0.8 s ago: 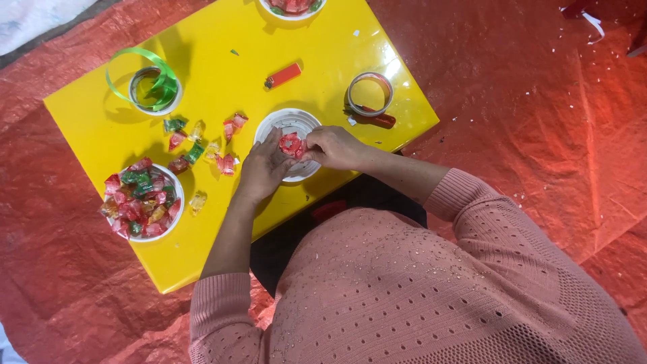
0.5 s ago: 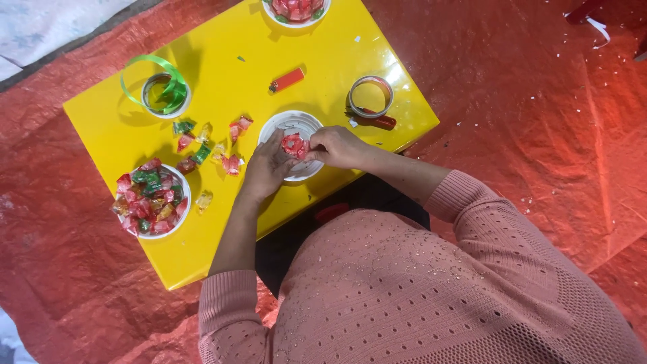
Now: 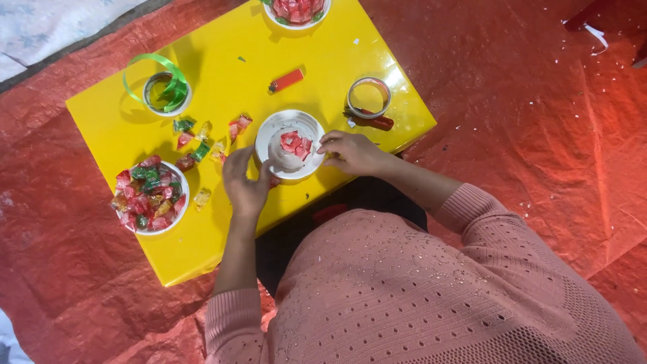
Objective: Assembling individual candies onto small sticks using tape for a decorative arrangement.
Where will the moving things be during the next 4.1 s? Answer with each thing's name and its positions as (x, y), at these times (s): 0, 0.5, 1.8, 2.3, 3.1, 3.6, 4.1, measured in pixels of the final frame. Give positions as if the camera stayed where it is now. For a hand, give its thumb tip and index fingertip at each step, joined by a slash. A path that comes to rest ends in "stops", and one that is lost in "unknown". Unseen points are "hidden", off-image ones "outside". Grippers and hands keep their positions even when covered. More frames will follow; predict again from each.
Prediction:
red wrapped candy: (230, 162) (229, 162) (316, 175) (317, 175) (317, 175) (319, 173) (328, 169)
left hand: (268, 161)/(253, 145) (236, 161)/(212, 155) (316, 180)/(302, 165) (314, 180)/(307, 164) (320, 183)/(311, 174) (317, 184)/(311, 170) (312, 185)/(306, 172)
right hand: (324, 164)/(321, 154) (314, 170)/(315, 160) (319, 188)/(315, 168) (321, 184)/(317, 173) (323, 183)/(319, 166) (325, 177)/(319, 170) (326, 174)/(323, 169)

